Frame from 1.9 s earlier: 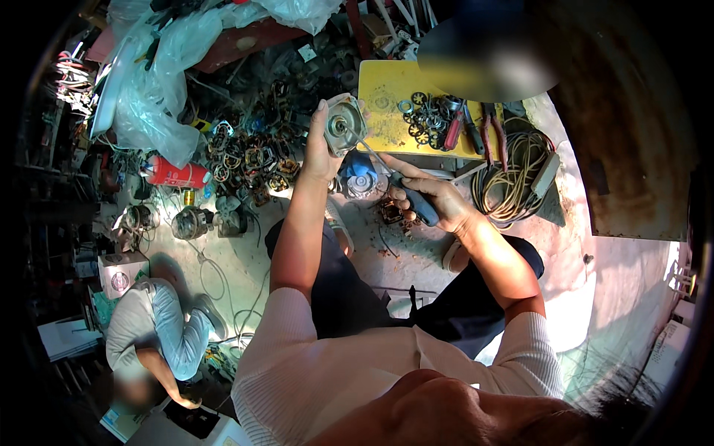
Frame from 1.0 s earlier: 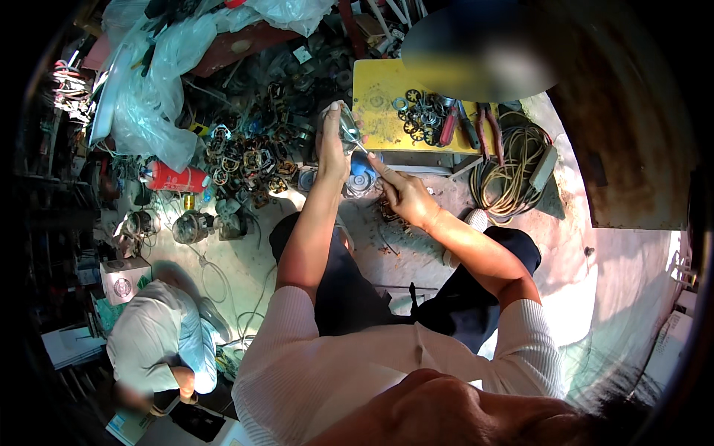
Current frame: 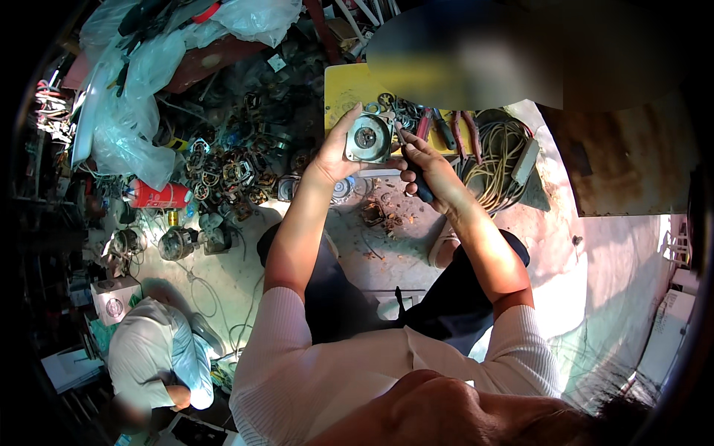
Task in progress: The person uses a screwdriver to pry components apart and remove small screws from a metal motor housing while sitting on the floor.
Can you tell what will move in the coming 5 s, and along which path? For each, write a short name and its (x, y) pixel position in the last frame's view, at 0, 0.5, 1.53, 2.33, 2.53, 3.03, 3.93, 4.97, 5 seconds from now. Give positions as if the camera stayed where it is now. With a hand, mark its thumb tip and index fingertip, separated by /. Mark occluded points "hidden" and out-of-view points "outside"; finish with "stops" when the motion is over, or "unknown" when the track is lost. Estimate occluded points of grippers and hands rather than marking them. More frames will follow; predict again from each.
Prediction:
dark-handled screwdriver: (412, 163) (413, 177) (396, 186) (400, 174) (402, 170) (401, 163) (401, 159) (394, 170) (394, 170)
metal motor end cover: (367, 138) (352, 121) (340, 122) (341, 120) (344, 122) (353, 128) (350, 128) (356, 134) (356, 134)
left hand: (354, 104)/(388, 114) (327, 93)/(365, 97) (313, 95)/(351, 97) (309, 94)/(351, 94) (314, 95)/(354, 96) (328, 102)/(360, 104) (329, 108)/(351, 107) (333, 113)/(361, 111) (333, 113)/(361, 111)
right hand: (407, 144)/(398, 130) (417, 170)/(401, 163) (405, 182)/(385, 173) (410, 169)/(390, 160) (411, 165)/(393, 156) (406, 172)/(397, 151) (403, 172)/(398, 150) (394, 178)/(385, 158) (394, 178)/(385, 158)

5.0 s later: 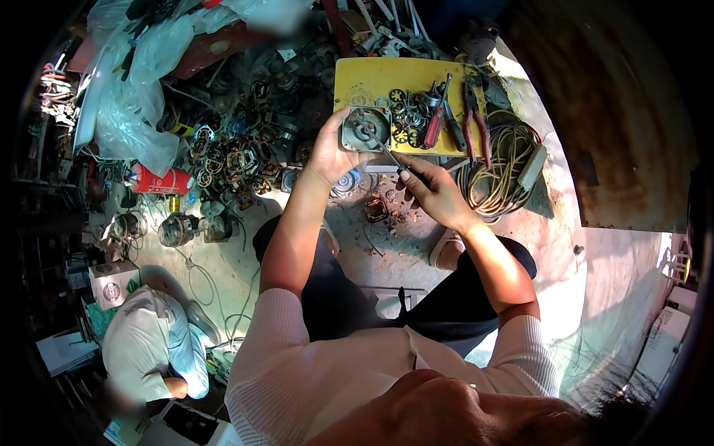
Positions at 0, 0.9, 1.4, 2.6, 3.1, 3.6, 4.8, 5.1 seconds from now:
dark-handled screwdriver: (403, 168) (403, 169) (402, 167) (405, 160) (404, 159) (407, 160) (427, 149) (426, 155)
metal motor end cover: (366, 129) (352, 126) (342, 119) (347, 122) (349, 120) (354, 123) (353, 126) (381, 127)
left hand: (343, 106)/(371, 106) (351, 118)/(354, 111) (342, 114)/(336, 103) (347, 117)/(342, 106) (351, 115)/(346, 100) (354, 118)/(351, 101) (333, 107)/(353, 107) (358, 104)/(381, 108)
right hand: (402, 177)/(394, 155) (406, 179)/(399, 159) (409, 178)/(398, 158) (411, 174)/(402, 149) (410, 175)/(401, 150) (410, 174)/(402, 147) (428, 159)/(427, 140) (428, 164)/(426, 145)

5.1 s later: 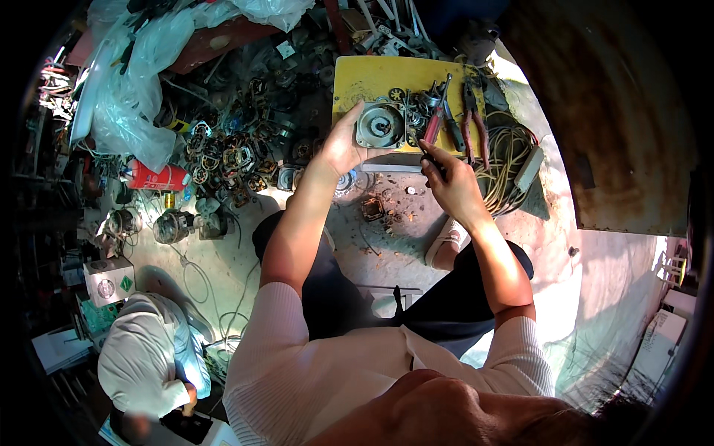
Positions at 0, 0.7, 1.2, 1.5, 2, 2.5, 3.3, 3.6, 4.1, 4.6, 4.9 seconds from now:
dark-handled screwdriver: (425, 154) (424, 154) (409, 161) (398, 166) (385, 167) (379, 176) (395, 159) (406, 152) (426, 147) stops
metal motor end cover: (380, 126) (371, 125) (359, 137) (352, 139) (335, 136) (331, 132) (340, 131) (348, 123) (367, 107) (378, 103) (380, 106)
left hand: (357, 102)/(381, 106) (351, 102)/(370, 102) (347, 119)/(359, 111) (337, 122)/(353, 115) (307, 119)/(332, 112) (299, 115)/(329, 109) (314, 115)/(342, 111) (321, 108)/(351, 104) (367, 92)/(369, 84) (374, 89)/(373, 81) (375, 91)/(379, 84)
right hand: (427, 163)/(425, 145) (437, 170)/(429, 149) (434, 186)/(413, 160) (421, 192)/(402, 166) (405, 185)/(387, 168) (388, 185)/(375, 170) (411, 173)/(398, 156) (422, 168)/(411, 150) (435, 162)/(430, 142) stops

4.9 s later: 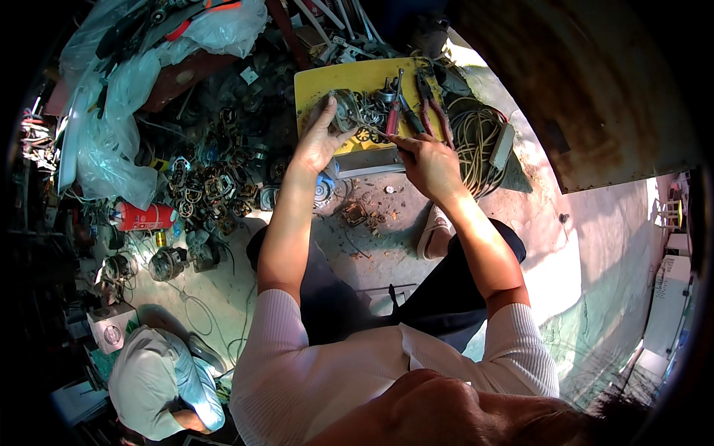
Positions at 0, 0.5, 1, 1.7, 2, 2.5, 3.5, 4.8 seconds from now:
dark-handled screwdriver: (393, 139) (389, 135) (394, 127) (367, 153) (361, 154) (346, 166) (349, 162) (400, 154)
metal motor end cover: (339, 111) (339, 112) (331, 112) (306, 133) (297, 140) (285, 139) (277, 142) (316, 171)
left hand: (331, 98)/(335, 91) (328, 98)/(336, 94) (315, 98)/(331, 98) (284, 118)/(322, 113) (280, 123)/(313, 119) (265, 125)/(302, 117) (273, 133)/(290, 119) (306, 157)/(329, 152)
right hand: (403, 153)/(394, 137) (401, 149)/(393, 135) (409, 143)/(400, 125) (385, 167)/(369, 150) (379, 167)/(362, 151) (362, 178)/(347, 160) (366, 176)/(353, 160) (428, 167)/(412, 152)

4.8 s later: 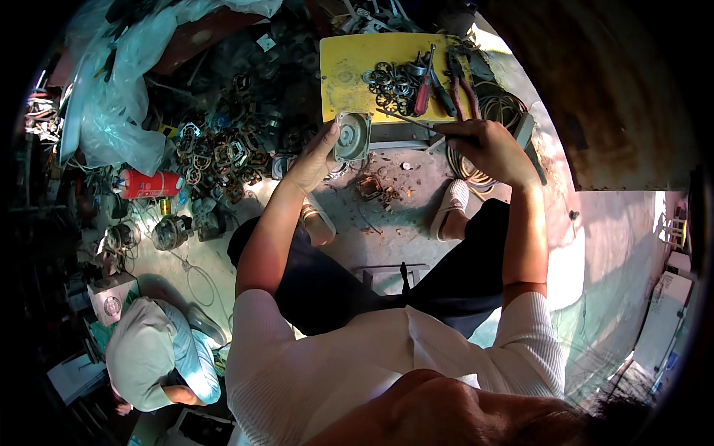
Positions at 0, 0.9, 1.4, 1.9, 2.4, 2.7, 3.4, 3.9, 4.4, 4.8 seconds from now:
dark-handled screwdriver: (431, 128) (408, 155) (425, 172) (419, 166) (424, 171) (419, 172) (426, 174) (437, 172) (410, 167) (394, 179)
metal motor end cover: (350, 136) (342, 138) (378, 177) (315, 193) (284, 166) stops
square motor stator with wire: (368, 186) (368, 186) (368, 186) (368, 186) (368, 186) (368, 186) (368, 186) (372, 188) (330, 171) (291, 186)
left hand: (332, 123)/(354, 121) (335, 132)/(344, 115) (388, 197)/(391, 158) (320, 185)/(334, 188) (293, 172)/(286, 175) (298, 172)/(297, 175) (371, 210)/(362, 180) (378, 201)/(368, 183) (298, 160)/(343, 174) (255, 175)/(316, 175)
right hand: (459, 145)/(443, 128) (428, 168)/(406, 152) (443, 180)/(427, 173) (429, 172)/(422, 164) (429, 174)/(427, 169) (426, 175)/(423, 170) (437, 182)/(432, 174) (449, 183)/(443, 170) (420, 170)/(412, 163) (403, 194)/(398, 174)

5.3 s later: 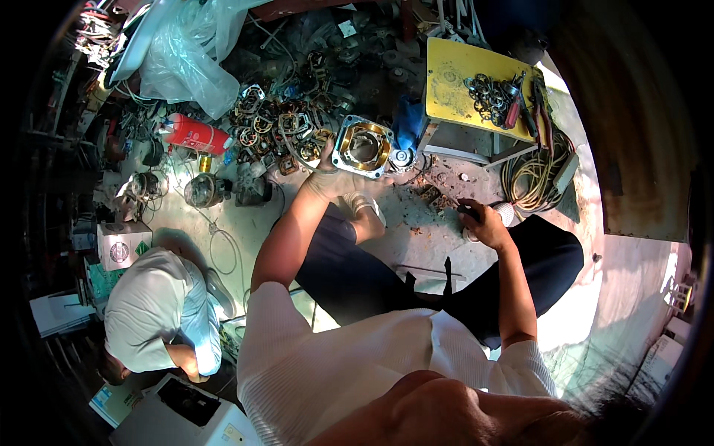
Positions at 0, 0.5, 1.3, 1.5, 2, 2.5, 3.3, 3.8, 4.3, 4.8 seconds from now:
dark-handled screwdriver: (460, 207) (455, 215) (441, 205) (445, 210) (441, 231) (502, 187) (578, 150) (586, 158) (598, 146) (498, 126)
square motor stator with wire: (363, 146) (286, 206) (254, 155) (259, 157) (259, 157) (259, 157) hidden hidden hidden hidden
round gray motor: hidden hidden hidden hidden hidden hidden hidden (394, 85) (360, 88) (391, 107)
left hand: (321, 136)/(380, 136) (271, 196)/(285, 197) (256, 161)/(266, 164) (259, 168)/(265, 168) (320, 241)/(326, 246) (294, 225)/(292, 229) (399, 97)/(393, 87) (398, 89)/(393, 81) (366, 85)/(354, 85) (387, 104)/(380, 97)
right hand: (463, 218)/(461, 202) (458, 223)/(455, 213) (443, 214)/(441, 202) (445, 218)/(444, 206) (448, 241)/(449, 225) (508, 209)/(515, 184) (582, 164)/(578, 158) (589, 168)/(584, 161) (588, 145)/(585, 142) (480, 128)/(473, 132)

